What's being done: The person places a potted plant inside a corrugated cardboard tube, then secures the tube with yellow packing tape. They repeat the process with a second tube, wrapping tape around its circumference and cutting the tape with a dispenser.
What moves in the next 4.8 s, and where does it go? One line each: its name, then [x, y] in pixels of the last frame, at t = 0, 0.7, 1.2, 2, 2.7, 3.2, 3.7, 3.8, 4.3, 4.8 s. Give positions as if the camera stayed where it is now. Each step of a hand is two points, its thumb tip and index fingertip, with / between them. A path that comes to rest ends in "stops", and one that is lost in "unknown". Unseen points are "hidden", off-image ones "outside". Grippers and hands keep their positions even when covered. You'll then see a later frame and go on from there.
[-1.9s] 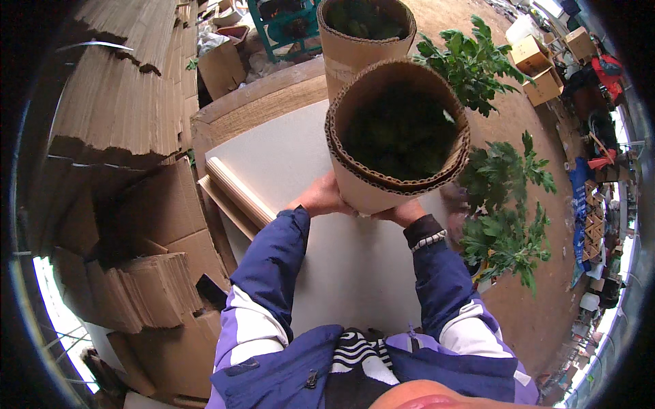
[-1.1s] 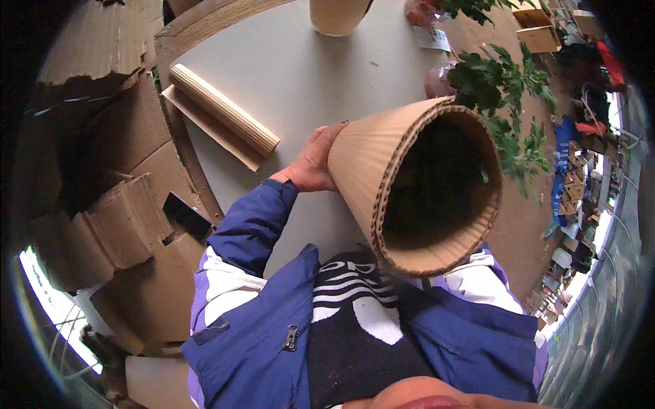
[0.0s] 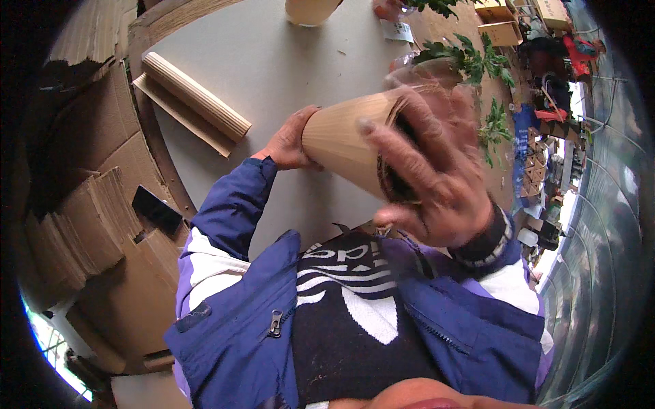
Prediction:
corrugated cardboard tube with potted plant: [358, 141] [356, 115] [344, 23] [323, 110] [274, 208] [275, 191] [298, 190] [296, 197] [286, 199] [292, 199]
left hand: [324, 166]/[327, 117] [316, 156]/[318, 112] [309, 77]/[304, 41] [334, 176]/[301, 147] [310, 208]/[315, 202] [342, 221]/[341, 197] [328, 176]/[318, 129] [327, 190]/[309, 146] [316, 178]/[306, 146] [298, 159]/[305, 147]
right hand: [372, 231]/[377, 124] [343, 148]/[345, 113] [323, 76]/[325, 46] [342, 167]/[330, 141] [326, 212]/[310, 184] [346, 190]/[323, 152] [349, 172]/[350, 140] [343, 182]/[344, 147] [332, 179]/[333, 132] [318, 166]/[332, 137]

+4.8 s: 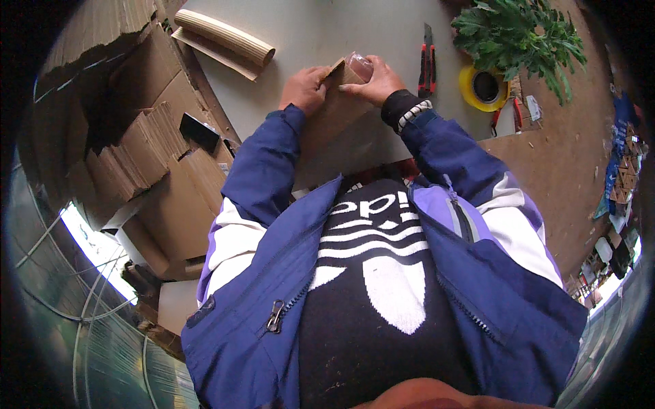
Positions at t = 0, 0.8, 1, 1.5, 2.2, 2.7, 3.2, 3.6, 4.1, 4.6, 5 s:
corrugated cardboard tube with potted plant: [317, 123] [320, 134] [325, 135] [326, 127] [322, 121] [304, 126] [305, 131] [301, 134] [301, 132] [299, 126] [300, 116]
yellow packing tape dispenser: [486, 86] [486, 86] [486, 86] [478, 78] [455, 105] [399, 95] [374, 85] [370, 84] [378, 79] [395, 112] [388, 113]
left hand: [325, 82]/[333, 70] [341, 105]/[339, 81] [347, 111]/[339, 85] [345, 109]/[340, 82] [352, 104]/[348, 80] [360, 104]/[361, 79] [360, 99]/[365, 83] [356, 93]/[349, 72] [361, 95]/[364, 82] [359, 104]/[351, 73] [368, 98]/[342, 55]
right hand: [343, 88]/[369, 60] [345, 81]/[378, 58] [347, 80]/[374, 55] [482, 77]/[503, 73] [457, 108]/[469, 91] [408, 97]/[402, 52] [372, 78]/[364, 49] [358, 74]/[359, 49] [364, 73]/[362, 46] [404, 126]/[399, 91] [402, 143]/[395, 106]

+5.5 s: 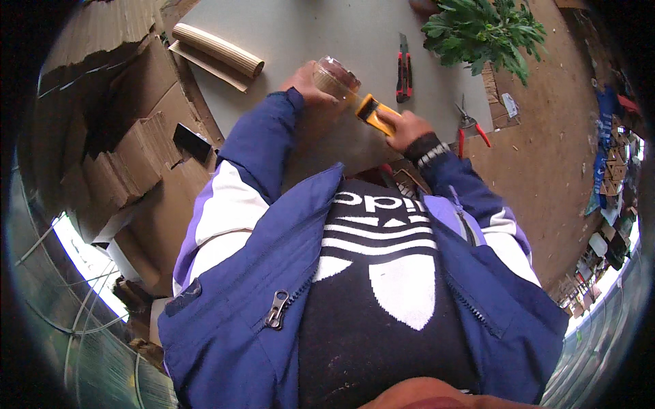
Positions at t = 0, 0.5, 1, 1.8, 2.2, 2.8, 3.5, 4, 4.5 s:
corrugated cardboard tube with potted plant: [307, 128] [282, 149] [279, 143] [284, 147] [263, 142] [284, 152] [283, 152] [252, 143] [250, 138]
yellow packing tape dispenser: [379, 116] [328, 110] [372, 120] [319, 109] [338, 117] [337, 114] [351, 136] [285, 105] [302, 109]
left hand: [333, 98]/[323, 67] [297, 117]/[277, 89] [301, 112]/[268, 83] [285, 118]/[265, 89] [289, 113]/[247, 89] [297, 120]/[291, 97] [301, 125]/[264, 93] [248, 105]/[228, 86] [261, 110]/[227, 84]
right hand: [387, 135]/[380, 113] [345, 133]/[331, 110] [389, 139]/[371, 118] [338, 129]/[321, 109] [361, 138]/[341, 116] [358, 129]/[341, 113] [373, 157]/[354, 134] [304, 119]/[289, 105] [313, 121]/[303, 109]

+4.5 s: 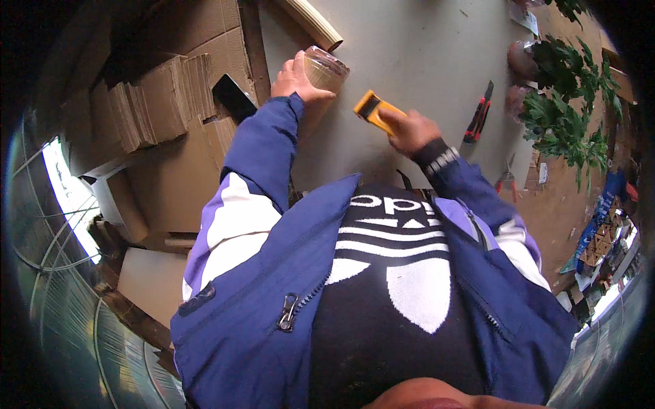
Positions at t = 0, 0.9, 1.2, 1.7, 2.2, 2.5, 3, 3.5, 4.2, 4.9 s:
corrugated cardboard tube with potted plant: [307, 118] [363, 156] [353, 144] [328, 122] [313, 106] [315, 110] [354, 143] [353, 143] [354, 106] [356, 116]
yellow packing tape dispenser: [381, 112] [417, 139] [437, 162] [399, 120] [375, 92] [400, 112] [479, 162] [452, 165] [447, 140] [382, 170]
left hand: [330, 93]/[299, 51] [386, 135]/[361, 89] [373, 122]/[352, 78] [360, 108]/[332, 60] [326, 77]/[328, 52] [334, 83]/[326, 54] [400, 167]/[401, 120] [392, 161]/[390, 114] [416, 130]/[418, 84] [419, 138]/[426, 93]
right hand: [388, 129]/[382, 113] [431, 165]/[427, 144] [443, 183]/[441, 161] [412, 148]/[407, 124] [386, 106]/[378, 93] [415, 128]/[408, 113] [484, 174]/[485, 151] [470, 174]/[452, 164] [451, 138]/[451, 114] [382, 167]/[386, 161]

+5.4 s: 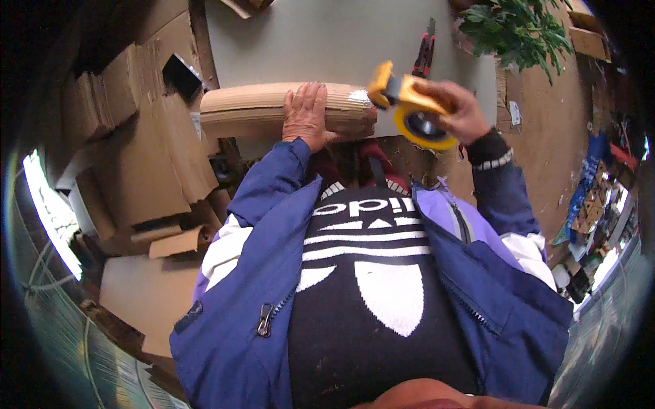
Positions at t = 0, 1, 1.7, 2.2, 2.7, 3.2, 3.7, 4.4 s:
corrugated cardboard tube with potted plant: [287, 110] [285, 87] [308, 93] [287, 77] [271, 62] [266, 62] [325, 48] [305, 54]
yellow packing tape dispenser: [414, 107] [392, 117] [273, 168] [385, 171] [396, 109] [316, 63] [435, 116] [422, 103]
left hand: [339, 136]/[324, 87] [359, 108]/[358, 64] [368, 63]/[357, 35] [271, 98]/[252, 73] [203, 96]/[195, 104] [200, 67]/[187, 64] [252, 58]/[226, 37] outside
right hand: [428, 115]/[417, 87] [394, 112]/[391, 89] [287, 177]/[280, 159] [388, 176]/[388, 149] [394, 109]/[396, 72] [310, 63]/[332, 5] [432, 122]/[448, 85] [423, 104]/[431, 94]

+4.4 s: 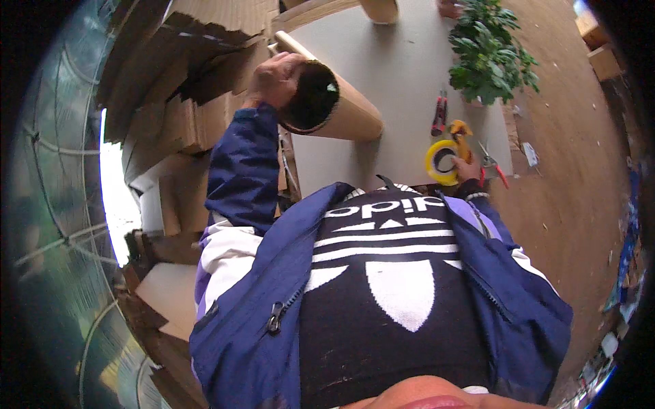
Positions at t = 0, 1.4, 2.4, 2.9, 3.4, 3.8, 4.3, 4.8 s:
corrugated cardboard tube with potted plant: [338, 107] [326, 124] [333, 121] [332, 120] [334, 121] [338, 121] [324, 127] [319, 128]
left hand: [299, 66]/[304, 57] [304, 102]/[311, 77] [319, 89]/[324, 84] [317, 95]/[319, 86] [321, 102]/[319, 91] [309, 93]/[297, 72] [297, 131]/[288, 110] [263, 126]/[280, 114]
right hand: [451, 159]/[460, 150] [323, 85]/[322, 81] [335, 89]/[318, 81] [335, 90]/[314, 78] [329, 92]/[322, 83] [331, 85]/[318, 80] [326, 84]/[314, 71] [326, 106]/[320, 82]

